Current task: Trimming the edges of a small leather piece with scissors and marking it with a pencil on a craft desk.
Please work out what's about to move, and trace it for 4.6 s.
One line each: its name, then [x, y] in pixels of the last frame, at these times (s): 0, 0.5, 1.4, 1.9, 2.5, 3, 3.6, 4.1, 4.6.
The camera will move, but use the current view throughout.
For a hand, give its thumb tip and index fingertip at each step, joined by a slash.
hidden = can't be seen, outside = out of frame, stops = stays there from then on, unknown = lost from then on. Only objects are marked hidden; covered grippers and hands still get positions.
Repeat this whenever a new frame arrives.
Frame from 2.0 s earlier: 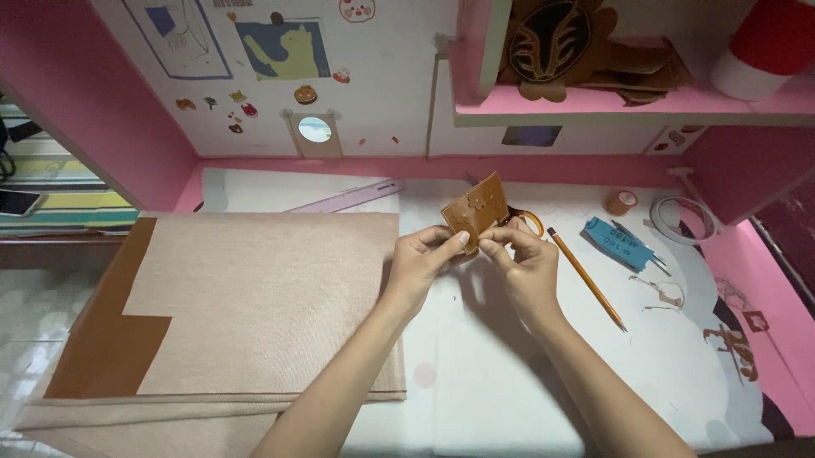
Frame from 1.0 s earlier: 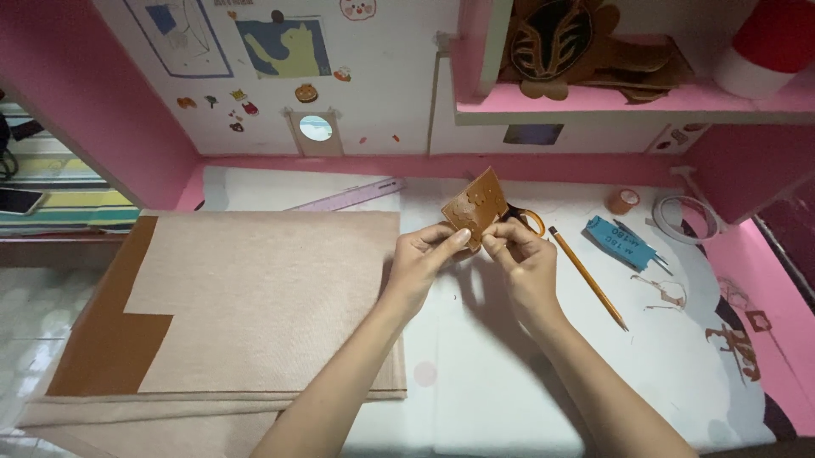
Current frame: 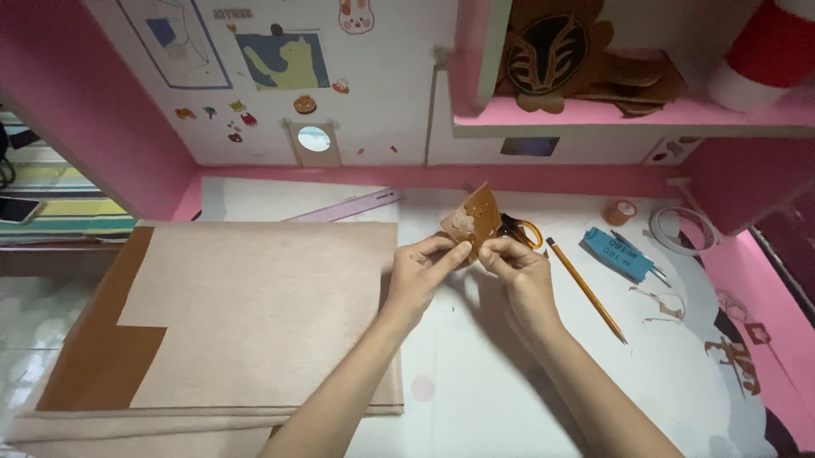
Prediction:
small brown leather piece: [472, 220] [470, 213] [468, 211] [474, 258] [474, 258] [477, 276] [444, 302] [441, 288] [456, 255]
sewing needle with thread: [474, 251] [471, 251] [477, 240] hidden hidden [494, 238] [672, 215] [568, 231] [476, 245]
left hand: [472, 248]/[470, 251] [457, 238]/[459, 238] [460, 238]/[459, 243] [463, 258]/[463, 255] [464, 255]/[464, 256] [465, 270]/[460, 267] [446, 266]/[424, 269] [460, 259]/[457, 254] [430, 229]/[432, 228]
right hand: [475, 249]/[477, 245] [469, 259]/[470, 256] [482, 238]/[482, 235] [467, 260]/[473, 262] [464, 258]/[467, 258] [515, 231]/[511, 237] [694, 198]/[693, 205] [549, 217]/[544, 214] [485, 249]/[479, 246]

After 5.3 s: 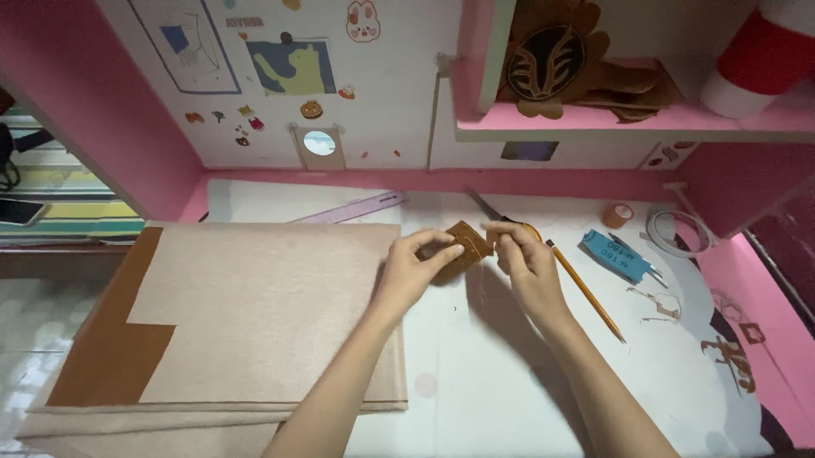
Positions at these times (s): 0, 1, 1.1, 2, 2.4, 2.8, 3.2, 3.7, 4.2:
small brown leather piece: [458, 252] [455, 256] [454, 256] [451, 260] [454, 260] [457, 261] [453, 257] [483, 265] [473, 273]
sewing needle with thread: [485, 233] [470, 244] [470, 245] hidden hidden hidden hidden [498, 237] [489, 245]
left hand: [461, 256]/[455, 247] [455, 254]/[458, 242] [456, 252]/[459, 243] [461, 260]/[457, 252] [459, 261]/[454, 256] [460, 264]/[453, 261] [463, 259]/[457, 256] [466, 263]/[474, 247] [475, 271]/[476, 257]
right hand: [503, 234]/[482, 228] [478, 256]/[468, 245] [478, 258]/[466, 245] [482, 266]/[475, 231] [478, 269]/[470, 255] [475, 270]/[468, 259] [478, 259]/[477, 258] [499, 234]/[503, 241] [486, 240]/[494, 249]

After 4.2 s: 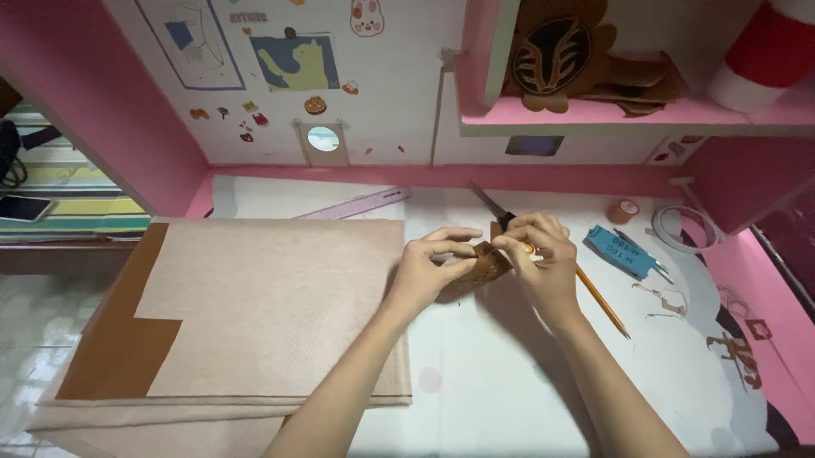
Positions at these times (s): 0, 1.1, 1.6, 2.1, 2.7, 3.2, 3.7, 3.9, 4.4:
small brown leather piece: [476, 270] [469, 270] [468, 262] [479, 258] [496, 258] [453, 215] [457, 203] [467, 215] [477, 241]
sewing needle with thread: [493, 242] [493, 243] hidden hidden hidden [469, 244] [471, 252] [496, 230] hidden
left hand: [479, 268]/[480, 254] [469, 265]/[470, 256] [463, 251]/[463, 245] [465, 251]/[463, 250] [479, 253]/[480, 246] [445, 228]/[440, 220] [444, 227]/[439, 213] [449, 228]/[450, 217] [467, 253]/[471, 244]
right hand: [490, 237]/[498, 246] [494, 237]/[501, 246] [500, 234]/[492, 231] [490, 239]/[490, 239] [485, 245]/[494, 215] [475, 247]/[486, 235] [470, 248]/[469, 248] [498, 229]/[498, 226] [499, 230]/[501, 230]

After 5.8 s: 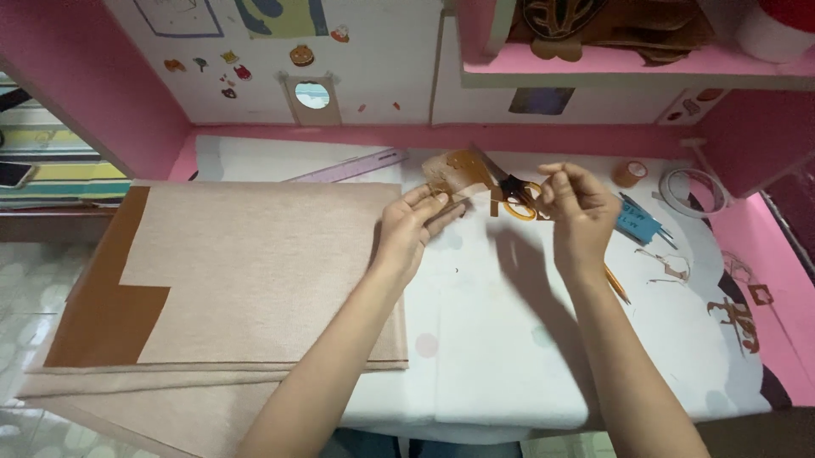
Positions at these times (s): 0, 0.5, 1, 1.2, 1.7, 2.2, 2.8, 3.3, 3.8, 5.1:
small brown leather piece: [458, 174] [429, 163] [450, 166] [449, 166] [441, 164] [454, 171] [474, 171] [487, 176] [483, 175] [503, 177]
sewing needle with thread: [540, 178] [624, 154] [652, 149] [651, 149] [647, 151] [503, 191] [478, 201] [485, 207] [484, 205] hidden
left hand: [446, 198]/[444, 187] [421, 184]/[420, 174] [427, 187]/[422, 175] [424, 185]/[417, 182] [419, 184]/[410, 176] [436, 189]/[432, 181] [450, 190]/[446, 195] [467, 190]/[466, 194] [474, 198]/[472, 199] [475, 207]/[463, 194]
right hand: [558, 168]/[543, 166] [639, 157]/[620, 153] [663, 157]/[652, 146] [662, 159]/[649, 148] [656, 162]/[643, 150] [504, 193]/[512, 190] [484, 208]/[482, 208] stops

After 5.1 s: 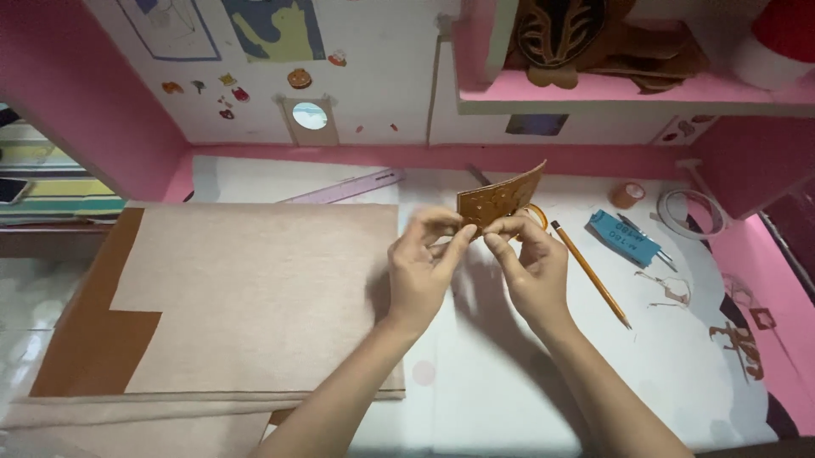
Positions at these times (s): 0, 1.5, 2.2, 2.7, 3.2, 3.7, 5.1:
small brown leather piece: [499, 202] [501, 201] [496, 199] [505, 201] [496, 195] [497, 196] [447, 258]
left hand: [471, 232]/[459, 219] [488, 243]/[480, 224] [485, 244]/[477, 223] [492, 247]/[484, 228] [480, 236]/[473, 217] [478, 234]/[467, 209] [440, 223]/[437, 204]
right hand: [485, 237]/[485, 232] [490, 237]/[491, 237] [489, 238]/[490, 237] [494, 237]/[495, 238] [481, 235]/[483, 234] [482, 234]/[484, 238] [503, 223]/[509, 228]

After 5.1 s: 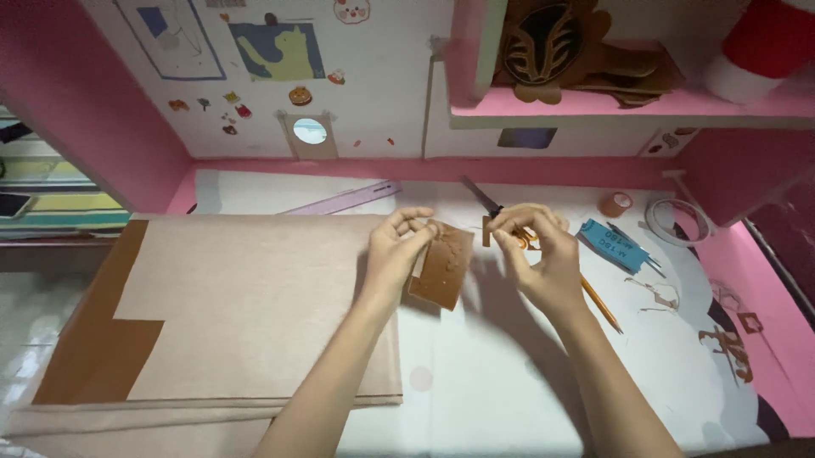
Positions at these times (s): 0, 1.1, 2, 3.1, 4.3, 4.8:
small brown leather piece: [442, 265] [421, 233] [460, 248] [456, 245] [460, 260] [459, 259]
sewing needle with thread: [488, 226] [668, 205] [479, 233] [471, 234] [480, 241] [480, 241]
left hand: [435, 231]/[432, 213] [396, 215]/[392, 217] [449, 229]/[453, 238] [461, 240]/[459, 230] [442, 260]/[464, 247] [451, 254]/[463, 246]
right hand: [495, 230]/[500, 234] [696, 189]/[689, 201] [483, 236]/[480, 232] [487, 245]/[474, 237] [493, 246]/[484, 238] [498, 242]/[481, 234]

